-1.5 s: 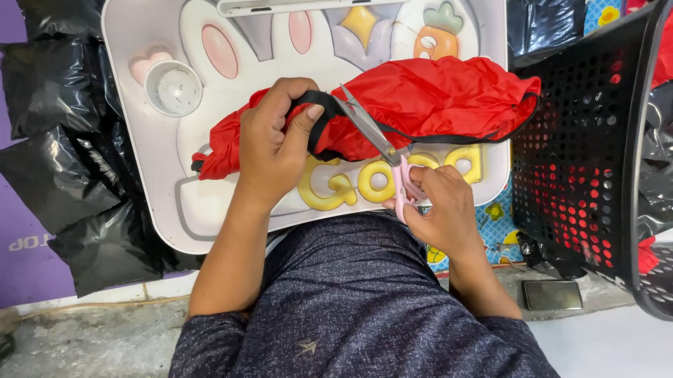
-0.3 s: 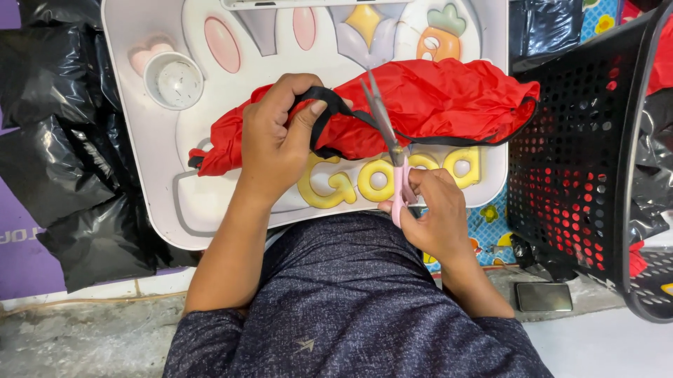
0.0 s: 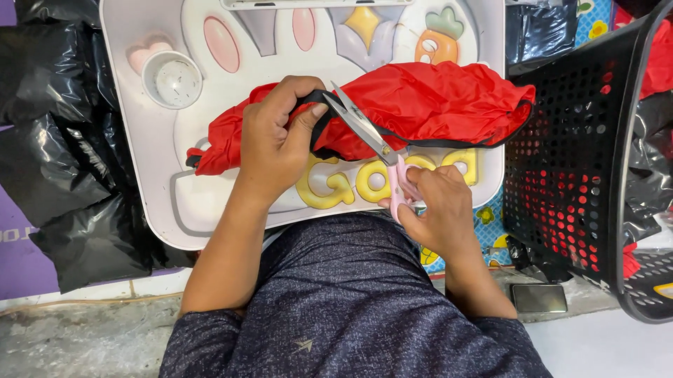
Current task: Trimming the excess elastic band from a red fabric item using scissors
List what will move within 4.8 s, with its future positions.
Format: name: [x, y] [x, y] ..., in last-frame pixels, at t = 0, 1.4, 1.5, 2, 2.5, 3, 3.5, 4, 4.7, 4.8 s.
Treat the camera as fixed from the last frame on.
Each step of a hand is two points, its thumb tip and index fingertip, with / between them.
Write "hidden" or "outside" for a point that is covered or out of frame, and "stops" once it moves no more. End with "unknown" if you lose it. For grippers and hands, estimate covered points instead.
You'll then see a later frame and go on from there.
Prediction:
red fabric cover with black elastic trim: [381, 110] [370, 121] [370, 121] [365, 124] [368, 119] [365, 118] [366, 122] [367, 124] [362, 127] [362, 127]
pink-handled scissors: [387, 152] [401, 143] [400, 142] [405, 140] [403, 140] [402, 140] [397, 146] [397, 145] [404, 140] [415, 142]
left hand: [317, 95]/[329, 97] [320, 108]/[326, 102] [321, 108]/[328, 102] [319, 109]/[327, 104] [323, 113]/[329, 108] [319, 115]/[325, 112] [317, 111]/[325, 107] [319, 109]/[324, 101] [316, 109]/[318, 106] [316, 109]/[317, 108]
right hand: [400, 201]/[407, 181] [404, 176]/[433, 182] [395, 178]/[427, 172] [398, 176]/[428, 174] [404, 174]/[430, 164] [406, 171]/[434, 177] [409, 182]/[423, 174] [394, 177]/[427, 186] [412, 170]/[434, 182] [433, 179]/[436, 169]

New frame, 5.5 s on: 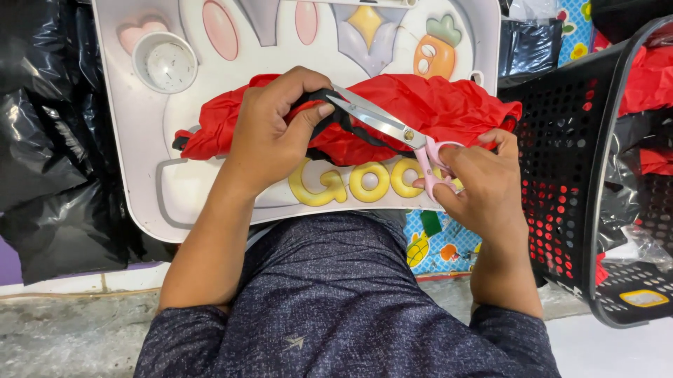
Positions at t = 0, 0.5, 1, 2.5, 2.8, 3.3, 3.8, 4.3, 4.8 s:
red fabric cover with black elastic trim: [370, 113] [408, 113] [409, 91] [388, 52] [391, 53] [390, 54] [391, 54] [377, 56] [373, 56]
pink-handled scissors: [411, 136] [463, 120] [490, 74] [430, 151] [432, 147] [430, 142] [435, 147] [439, 136] [441, 134]
left hand: [325, 104]/[330, 101] [348, 104]/[345, 96] [354, 97]/[380, 114] [359, 68]/[339, 47] [366, 78]/[348, 61] [362, 73]/[342, 56] [361, 69]/[342, 58] [354, 77]/[338, 72] [350, 78]/[334, 73]
right hand: [433, 166]/[444, 166] [412, 168]/[436, 160] [412, 115]/[439, 113] [416, 187]/[445, 185] [432, 182]/[447, 183] [441, 172]/[446, 165] [441, 183]/[450, 174] [463, 166]/[466, 159] [470, 158]/[472, 152]

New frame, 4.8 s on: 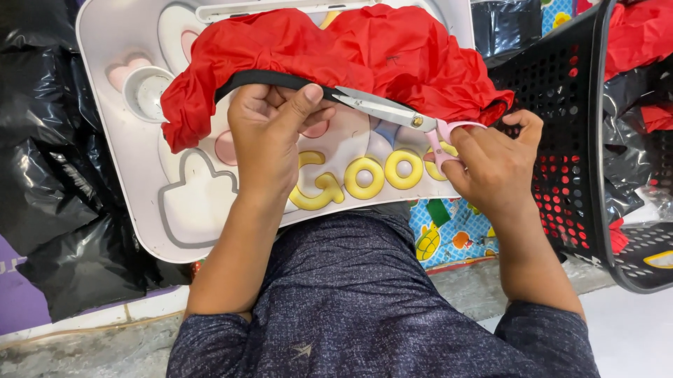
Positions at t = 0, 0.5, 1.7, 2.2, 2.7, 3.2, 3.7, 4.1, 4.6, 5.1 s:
red fabric cover with black elastic trim: [334, 59] [334, 62] [327, 64] [327, 65] [324, 69] [323, 67] [325, 67] [328, 67] [326, 61] [330, 62]
pink-handled scissors: [421, 123] [446, 117] [424, 129] [413, 121] [412, 123] [428, 121] [409, 120] [407, 118] [429, 123] [411, 122]
left hand: [316, 83]/[302, 81] [313, 86]/[299, 85] [304, 82]/[303, 91] [298, 83]/[302, 90] [295, 88]/[304, 104] [286, 88]/[304, 100] [291, 94]/[306, 102] [296, 99]/[306, 98] [277, 85]/[284, 83] [289, 88]/[289, 85]
right hand: [452, 142]/[453, 136] [447, 144]/[462, 140] [454, 147]/[460, 148] [449, 138]/[452, 144] [445, 139]/[452, 143] [455, 143]/[462, 145] [444, 138]/[450, 142] [437, 134]/[451, 135] [453, 149]/[461, 149] [438, 140]/[450, 144]

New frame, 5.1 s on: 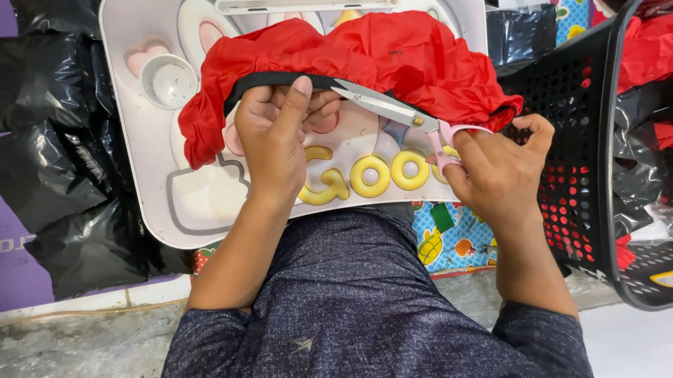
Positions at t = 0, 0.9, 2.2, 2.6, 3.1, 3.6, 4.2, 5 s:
red fabric cover with black elastic trim: [345, 57] [355, 58] [368, 56] [365, 58] [367, 57] [366, 57] [363, 58] [365, 62]
pink-handled scissors: [422, 122] [409, 143] [389, 155] [401, 160] [390, 160] [385, 158] [384, 159] [397, 149]
left hand: [304, 81]/[304, 78] [324, 86]/[311, 81] [331, 93]/[299, 74] [327, 91]/[299, 73] stops
right hand: [447, 142]/[459, 146] [425, 181]/[433, 177] [395, 192]/[399, 180] [402, 203]/[409, 190] [401, 199]/[403, 189] [395, 201]/[396, 186] [390, 200]/[395, 186] [406, 188]/[410, 180]

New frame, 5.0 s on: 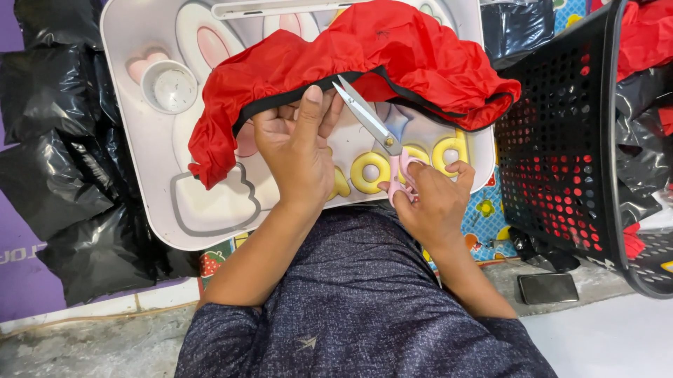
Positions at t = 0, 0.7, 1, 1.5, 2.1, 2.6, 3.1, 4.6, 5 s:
red fabric cover with black elastic trim: [352, 58] [346, 62] [344, 64] [337, 68] [335, 70] [332, 69] [331, 70] [343, 59] [353, 61]
pink-handled scissors: [391, 144] [411, 127] [419, 121] [425, 118] [427, 109] [423, 119] [419, 117] [466, 120] [438, 118]
left hand: [314, 89]/[289, 78] [318, 86]/[298, 79] [313, 84]/[299, 81] [313, 94]/[303, 91] [314, 94]/[305, 97] [315, 96]/[306, 95] [312, 97]/[302, 98] [288, 77]/[274, 75] [290, 75]/[277, 70]
right hand: [402, 182]/[405, 173] [441, 151]/[440, 143] [443, 152]/[441, 148] [465, 129]/[469, 136] [466, 119]/[467, 126] [470, 131]/[467, 135] [456, 125]/[463, 130] [429, 159]/[448, 159] [390, 167]/[412, 157]

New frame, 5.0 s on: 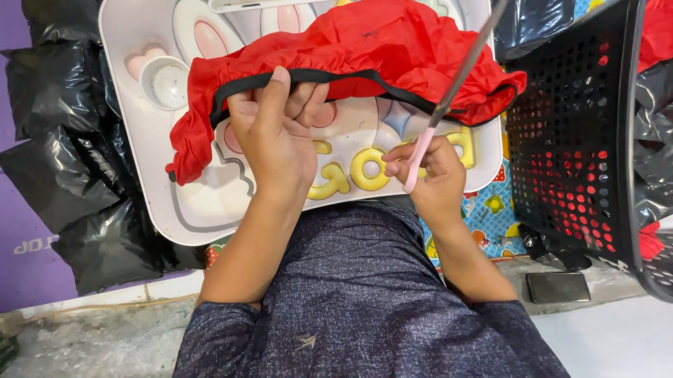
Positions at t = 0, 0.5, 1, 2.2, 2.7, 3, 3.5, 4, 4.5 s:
red fabric cover with black elastic trim: [345, 55] [368, 59] [378, 59] [408, 78] [412, 75] [404, 63] [406, 66] [401, 73] [391, 72]
pink-handled scissors: [437, 113] [450, 51] [499, 44] [484, 53] [488, 44] [481, 81] [420, 125] [422, 118] [431, 117]
left hand: [279, 71]/[268, 65] [324, 95]/[310, 86] [311, 93]/[304, 100] [355, 94]/[370, 100] [341, 95]/[351, 98] [324, 76]/[336, 79] [331, 101]/[343, 84] [323, 107]/[334, 98] [313, 105]/[330, 96]
right hand: [387, 164]/[411, 154] [393, 74]/[412, 77] [438, 67]/[456, 69] [438, 66]/[454, 71] [450, 62]/[449, 69] [421, 133]/[448, 120] [428, 149]/[451, 144] [456, 132]/[457, 136] [448, 131]/[472, 132]

